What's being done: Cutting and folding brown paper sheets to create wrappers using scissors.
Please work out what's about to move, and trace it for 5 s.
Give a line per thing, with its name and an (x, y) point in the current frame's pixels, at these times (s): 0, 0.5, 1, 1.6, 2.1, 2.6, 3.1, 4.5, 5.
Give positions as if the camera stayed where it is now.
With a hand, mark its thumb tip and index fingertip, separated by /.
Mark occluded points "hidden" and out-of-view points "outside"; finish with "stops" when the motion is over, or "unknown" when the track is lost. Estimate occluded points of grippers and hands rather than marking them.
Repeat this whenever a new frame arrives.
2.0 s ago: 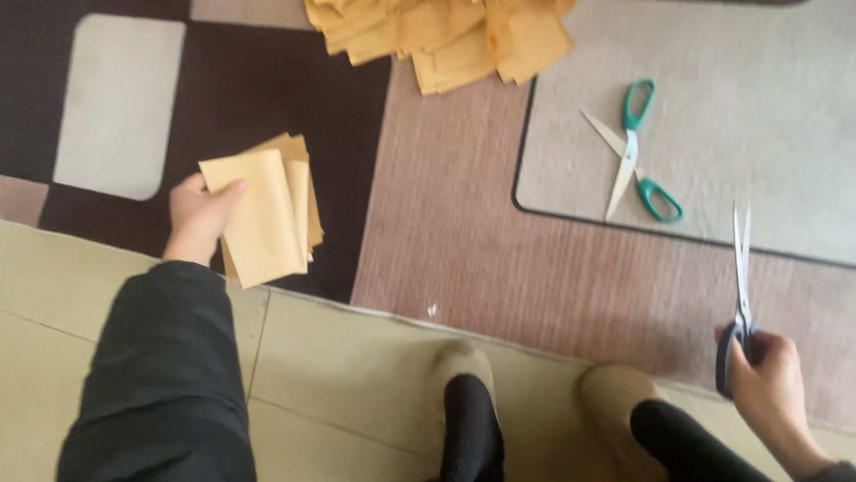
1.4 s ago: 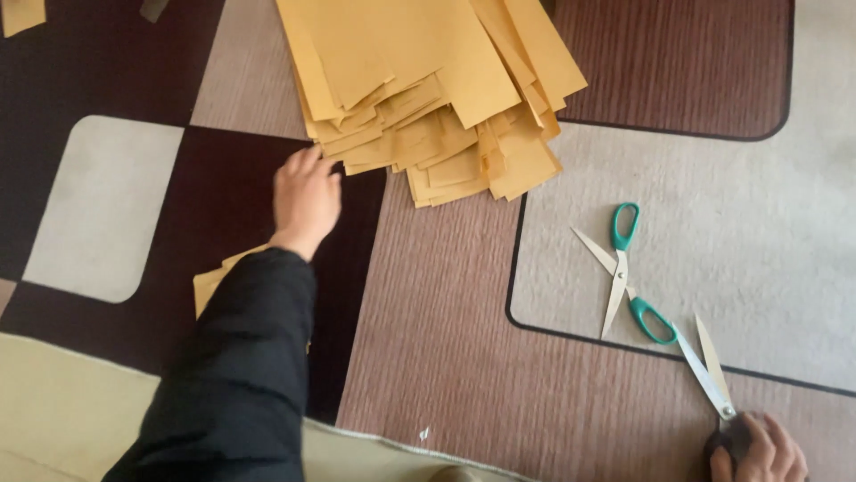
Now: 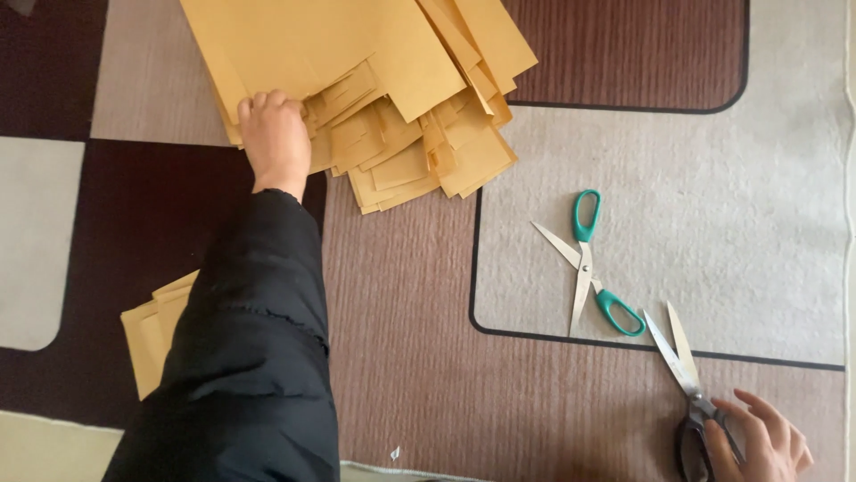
brown paper strip: (241, 60) (304, 171) (501, 465) (481, 395) (482, 391) (512, 420) outside outside (515, 473)
left hand: (286, 118)/(300, 117) (423, 318)/(439, 314) outside/(491, 462) (404, 313)/(394, 306) (407, 305)/(395, 284) (408, 379)/(393, 361) outside (331, 461)/(332, 458) (353, 450)/(357, 455)
right hand: (708, 426)/(713, 408) (636, 440)/(653, 392) outside outside/(572, 456) (575, 481)/(578, 459) (640, 453)/(639, 429) outside (682, 481)/(688, 480) (689, 412)/(675, 423)

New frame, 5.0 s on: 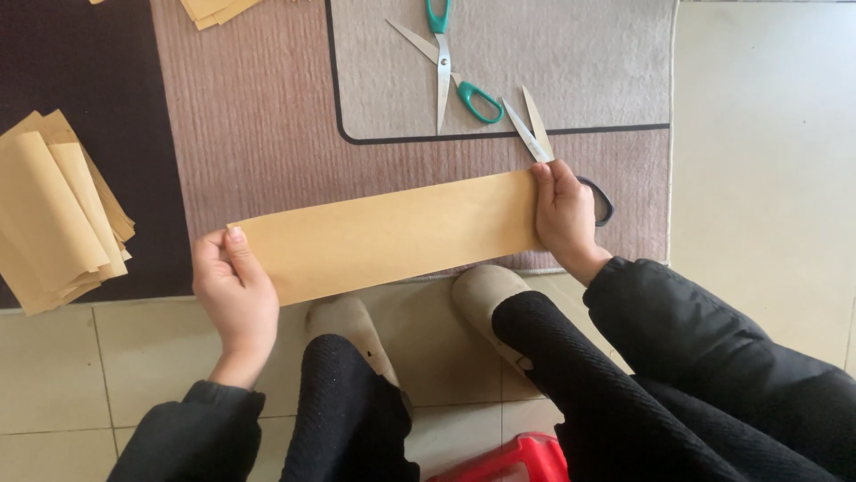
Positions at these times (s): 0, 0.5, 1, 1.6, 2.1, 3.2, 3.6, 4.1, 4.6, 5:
black-handled scissors: (546, 158) (546, 158) (546, 158) (552, 170) (541, 177) (449, 276) (460, 274) (444, 282) (497, 211) (576, 179)
brown paper strip: (395, 237) (393, 229) (387, 242) (332, 232) (294, 214) (355, 243) (362, 253) (350, 255) (321, 192) (233, 166)
left hand: (228, 231)/(237, 240) (226, 234)/(233, 241) (294, 218)/(263, 188) (301, 200)/(315, 213) (258, 171)/(273, 180) (347, 240)/(345, 229) (358, 240)/(357, 224) (352, 239)/(355, 228) (286, 157)/(291, 164) (131, 113)/(114, 109)
right hand: (543, 164)/(536, 183) (546, 158)/(525, 176) (472, 216)/(468, 220) (556, 222)/(579, 188) (547, 243)/(566, 166) (540, 278)/(444, 297) (557, 292)/(444, 289) (512, 309)/(465, 316) (520, 228)/(480, 217) (566, 215)/(592, 187)

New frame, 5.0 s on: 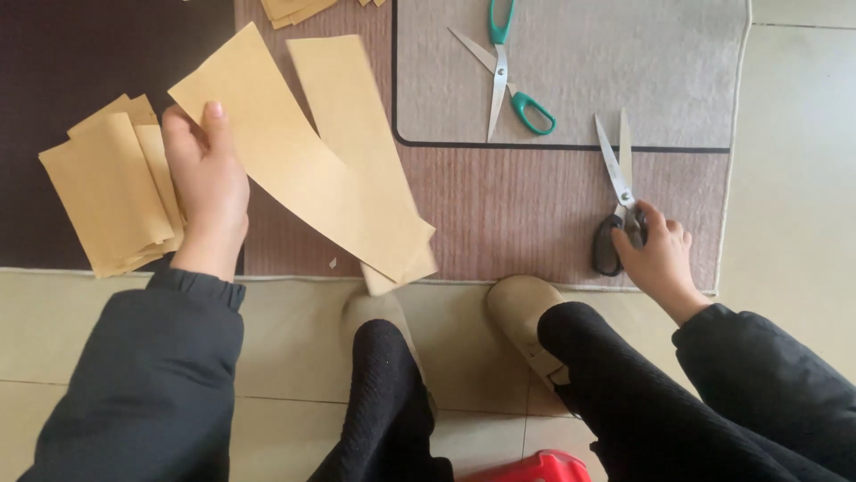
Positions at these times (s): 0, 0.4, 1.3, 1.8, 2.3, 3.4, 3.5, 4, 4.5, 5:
brown paper strip: (294, 161) (417, 182) (479, 267) (486, 276) (488, 282) (454, 224) (451, 242) (473, 315) (475, 274) (489, 228)
left hand: (213, 106)/(197, 100) (361, 171)/(378, 185) (460, 236)/(433, 206) (478, 253)/(473, 240) (485, 258)/(480, 250) (373, 183)/(381, 189) (402, 192)/(404, 194) (486, 259)/(490, 260) (473, 257)/(475, 263) (424, 242)/(412, 183)
right hand: (611, 235)/(640, 209) (493, 292)/(496, 191) (558, 215)/(479, 240) (512, 242)/(513, 230) (513, 245)/(514, 238) (527, 224)/(522, 232) (541, 229)/(549, 216) (495, 259)/(497, 254) (501, 268)/(506, 237) (535, 231)/(534, 236)

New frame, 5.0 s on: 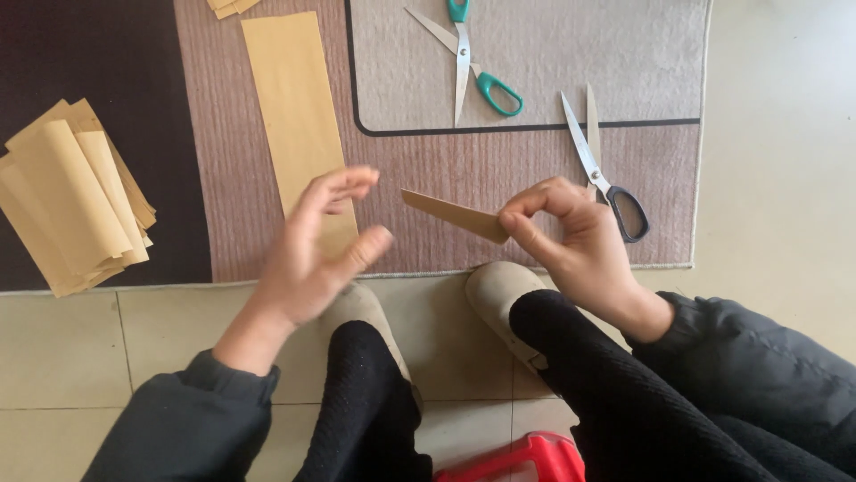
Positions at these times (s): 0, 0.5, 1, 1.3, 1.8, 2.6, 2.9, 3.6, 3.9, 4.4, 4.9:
black-handled scissors: (595, 175) (597, 174) (603, 160) (504, 260) (486, 261) (481, 276) (473, 278) (483, 269) (528, 201) (530, 185) (505, 167)
brown paper strip: (455, 216) (377, 240) (359, 219) (353, 213) (363, 224) (394, 238) (401, 274) (370, 267) (210, 217) (62, 206) (70, 190)
left hand: (386, 235)/(370, 174) (344, 190)/(355, 198) (311, 191)/(337, 183) (302, 185)/(329, 180) (320, 197)/(344, 192) (375, 243)/(382, 215) (396, 244)/(392, 233) (377, 236)/(376, 226) (173, 179)/(172, 175) outside (304, 143)/(277, 149)
right hand: (502, 215)/(501, 221) (585, 214)/(612, 198) (601, 216)/(619, 175) (604, 310)/(496, 295) (586, 286)/(489, 303) (563, 306)/(476, 319) (561, 311)/(474, 316) (517, 306)/(490, 306) (524, 230)/(520, 221) (543, 218)/(543, 183) (527, 215)/(547, 161)

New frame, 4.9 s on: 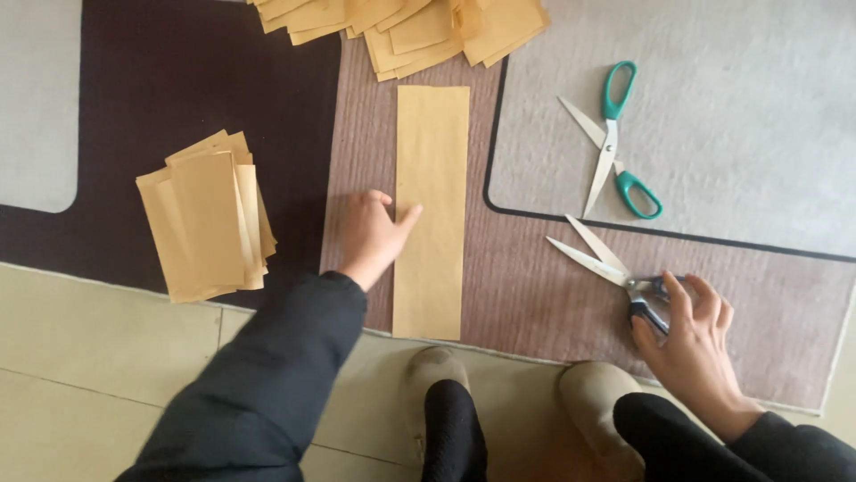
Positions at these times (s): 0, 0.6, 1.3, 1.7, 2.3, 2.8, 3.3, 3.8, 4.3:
black-handled scissors: (630, 283) (669, 342) stops
brown paper strip: (431, 212) (588, 273) (554, 346) (604, 440) (602, 444) (607, 412) (580, 369) (583, 458) outside
left hand: (419, 208)/(389, 206) (541, 289)/(533, 277) (551, 344)/(521, 324) (602, 438)/(575, 418) (584, 407)/(561, 420) (551, 411)/(530, 409) (467, 300)/(474, 307) (561, 366)/(550, 365) (616, 426)/(603, 425)
right hand: (635, 328)/(667, 276) (663, 333)/(614, 302) (566, 426)/(562, 362) (640, 399)/(675, 334) (649, 385)/(647, 373) (674, 367)/(663, 370) (663, 349)/(649, 346) (669, 372)/(695, 336) (629, 414)/(637, 424)

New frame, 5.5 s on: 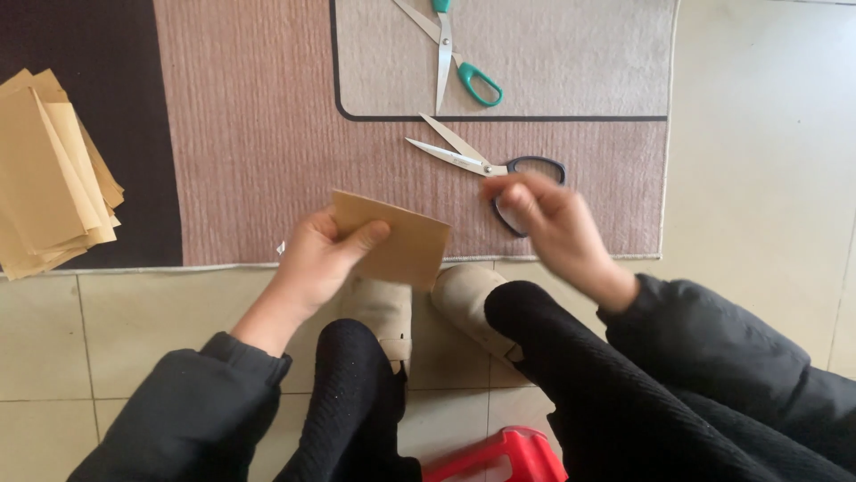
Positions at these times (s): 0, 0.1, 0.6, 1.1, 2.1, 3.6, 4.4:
black-handled scissors: (487, 169) (487, 169) (485, 184) (437, 237) (436, 262) (449, 171) (461, 198)
brown paper strip: (393, 241) (377, 252) (342, 246) (298, 226) (363, 252) (20, 159) (20, 159)
left hand: (390, 227)/(385, 224) (365, 223)/(369, 214) (316, 204)/(329, 203) (253, 188)/(283, 184) (363, 233)/(355, 226) outside outside
right hand: (507, 189)/(484, 187) (518, 180)/(520, 164) (498, 238)/(494, 221) (537, 284)/(476, 296) (508, 275)/(457, 306) (476, 210)/(486, 168) (486, 224)/(495, 185)

